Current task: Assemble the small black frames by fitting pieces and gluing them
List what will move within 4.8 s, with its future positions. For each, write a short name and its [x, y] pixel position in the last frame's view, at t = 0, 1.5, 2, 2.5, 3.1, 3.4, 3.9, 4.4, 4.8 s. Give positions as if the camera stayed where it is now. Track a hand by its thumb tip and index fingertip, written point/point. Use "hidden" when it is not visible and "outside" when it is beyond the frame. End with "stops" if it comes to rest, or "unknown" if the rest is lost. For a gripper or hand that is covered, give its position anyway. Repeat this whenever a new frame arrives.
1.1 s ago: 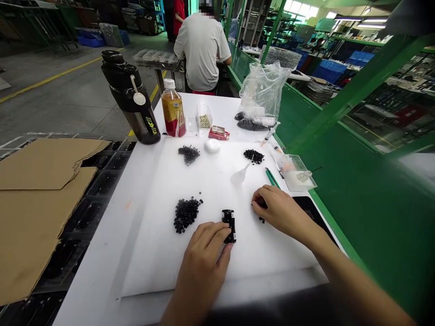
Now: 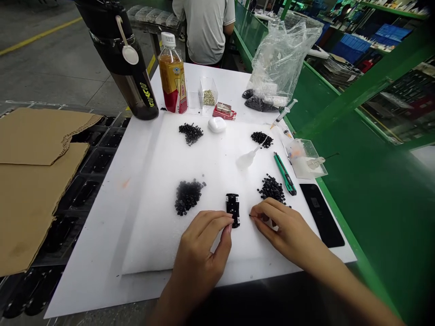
small black plastic frame: [232, 210] [229, 211] [227, 212] [225, 220] [225, 212] [225, 211] [225, 207] [226, 209] [228, 211]
left hand: [226, 226]/[239, 222] [218, 223]/[230, 202] [217, 229]/[231, 212] [213, 231]/[228, 217] [206, 230]/[223, 219] [208, 224]/[223, 199] [211, 223]/[222, 196] [212, 223]/[223, 197] [213, 223]/[225, 198]
right hand: [257, 217]/[252, 219] [251, 235]/[239, 224] [226, 188]/[221, 184] [213, 188]/[212, 191] [255, 227]/[250, 226] [240, 231]/[231, 225] [241, 231]/[227, 226] [240, 233]/[226, 227] [240, 238]/[227, 226]

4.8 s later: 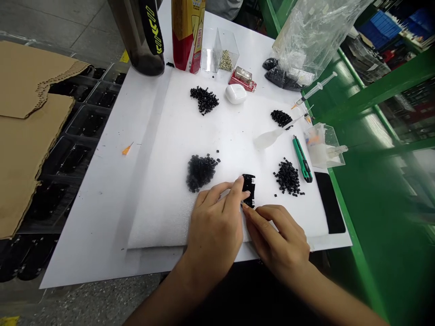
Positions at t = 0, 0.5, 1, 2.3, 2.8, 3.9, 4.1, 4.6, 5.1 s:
small black plastic frame: [248, 191] [243, 190] [239, 194] [237, 202] [239, 202] [241, 204] [241, 206] [246, 207] [247, 207]
white glue bottle with thin nozzle: [266, 139] [266, 139] [266, 139] [311, 200] [307, 199] [320, 204] [312, 205] stops
left hand: [229, 203]/[247, 177] [232, 207]/[253, 192] [234, 199]/[261, 184] [235, 202]/[249, 188] [236, 202]/[249, 188] [233, 208]/[251, 192] [235, 209]/[251, 193] [234, 213]/[253, 197] [235, 214]/[254, 197]
right hand: [252, 219]/[245, 206] [278, 203]/[277, 192] [304, 193]/[297, 186] [311, 180]/[307, 201] [304, 181]/[303, 200] [316, 187]/[318, 210] [309, 188]/[314, 214] [304, 188]/[307, 212] [301, 189]/[306, 205]

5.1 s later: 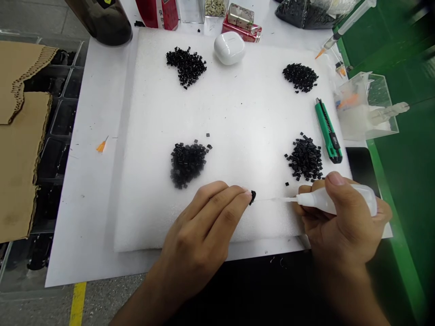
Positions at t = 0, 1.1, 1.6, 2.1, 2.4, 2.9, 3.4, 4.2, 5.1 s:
small black plastic frame: [251, 197] [226, 192] [226, 192] [238, 192] [240, 191] [241, 191] [241, 193] [241, 199] [225, 196]
white glue bottle with thin nozzle: [333, 199] [289, 124] stops
thin metal needle tool: outside outside [418, 102] [393, 166] [307, 185] [296, 184] [302, 186] [292, 197] outside
right hand: [323, 178]/[328, 198] [343, 122]/[369, 85] outside [410, 167]/outside [317, 183]/[350, 158] [308, 181]/[353, 159] [331, 180]/[364, 161] [311, 187]/[334, 169] outside

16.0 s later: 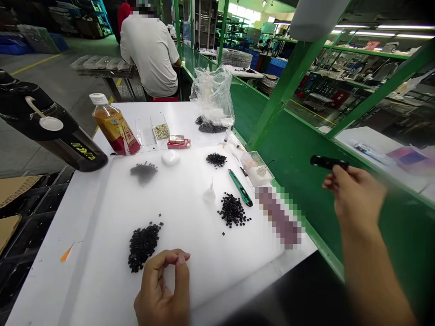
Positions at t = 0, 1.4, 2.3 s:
small black plastic frame: [329, 163] [195, 249] [195, 250]
left hand: [182, 257]/[177, 259] [198, 262]/[199, 243] [198, 263]/[200, 244]
right hand: [331, 163]/[330, 166] [230, 236]/[224, 235] [233, 234]/[231, 239]

